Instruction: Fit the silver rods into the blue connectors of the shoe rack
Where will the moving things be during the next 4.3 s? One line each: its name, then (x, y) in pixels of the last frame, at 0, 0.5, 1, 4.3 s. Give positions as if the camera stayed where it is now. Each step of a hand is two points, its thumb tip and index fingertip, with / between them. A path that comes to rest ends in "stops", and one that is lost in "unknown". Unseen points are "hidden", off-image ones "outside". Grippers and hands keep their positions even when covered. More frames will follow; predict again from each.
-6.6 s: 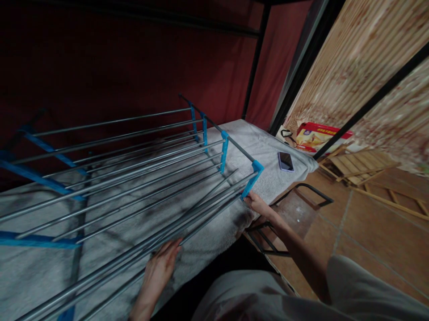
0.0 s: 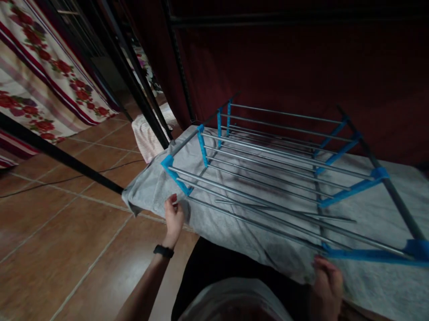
shoe rack with blue connectors: (265, 178) (265, 175) (265, 172) (251, 162)
silver rod: (248, 221) (251, 222) (251, 220) (269, 217)
left hand: (181, 204)/(180, 197) (188, 202)/(191, 188) (189, 203)/(191, 190) unknown

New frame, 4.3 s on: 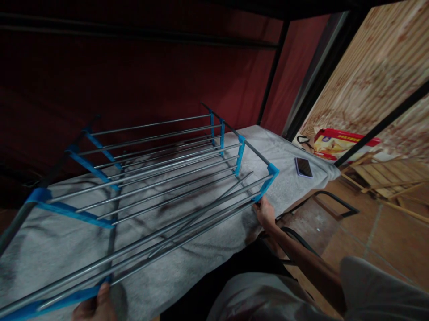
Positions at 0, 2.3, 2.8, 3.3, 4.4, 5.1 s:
shoe rack with blue connectors: (171, 183) hidden hidden (174, 184) (173, 183) (182, 185)
silver rod: (178, 234) (196, 224) (172, 238) (171, 239) (171, 238) (191, 225)

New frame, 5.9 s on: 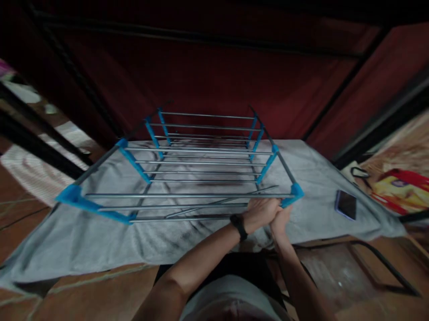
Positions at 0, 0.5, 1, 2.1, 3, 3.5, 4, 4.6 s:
shoe rack with blue connectors: (200, 167) (206, 166) hidden (207, 172) stops
silver rod: (223, 201) (223, 201) (223, 201) (226, 201) (196, 215) (200, 215) stops
left hand: (283, 210)/(283, 207) (281, 208)/(279, 208) (283, 213)/(280, 204) (199, 214)/(203, 210) (150, 230)/(158, 219) (117, 230)/(105, 224) (122, 220)/(120, 214) (120, 219)/(121, 214)

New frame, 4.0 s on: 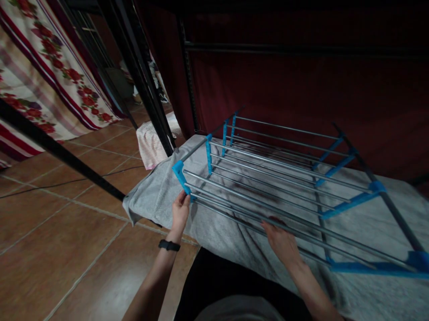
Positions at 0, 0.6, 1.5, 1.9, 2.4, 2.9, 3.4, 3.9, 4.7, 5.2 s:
left hand: (191, 195)/(189, 190) (190, 195)/(189, 190) (190, 194)/(189, 191) (190, 194)/(189, 191) (190, 194)/(189, 191) (251, 233)/(259, 222) (285, 236)/(284, 225) (248, 224)/(258, 221) (247, 226)/(259, 222) (246, 227)/(259, 224)

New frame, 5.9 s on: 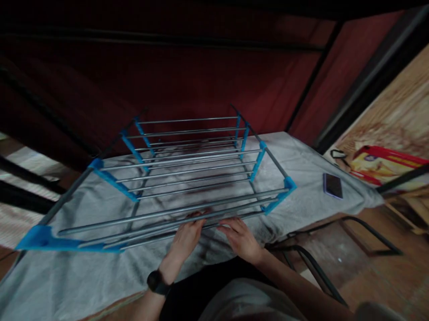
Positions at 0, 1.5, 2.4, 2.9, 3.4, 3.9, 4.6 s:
left hand: (200, 224)/(208, 221) (260, 207)/(261, 205) (260, 211)/(267, 205) (256, 210)/(261, 207) (256, 210)/(263, 205) (256, 211)/(262, 205) (227, 238)/(237, 225)
right hand: (228, 234)/(216, 231) (270, 202)/(267, 199) (270, 201)/(266, 198) (269, 201)/(266, 199) (268, 202)/(265, 200) (267, 203)/(264, 200) (263, 208)/(262, 201)

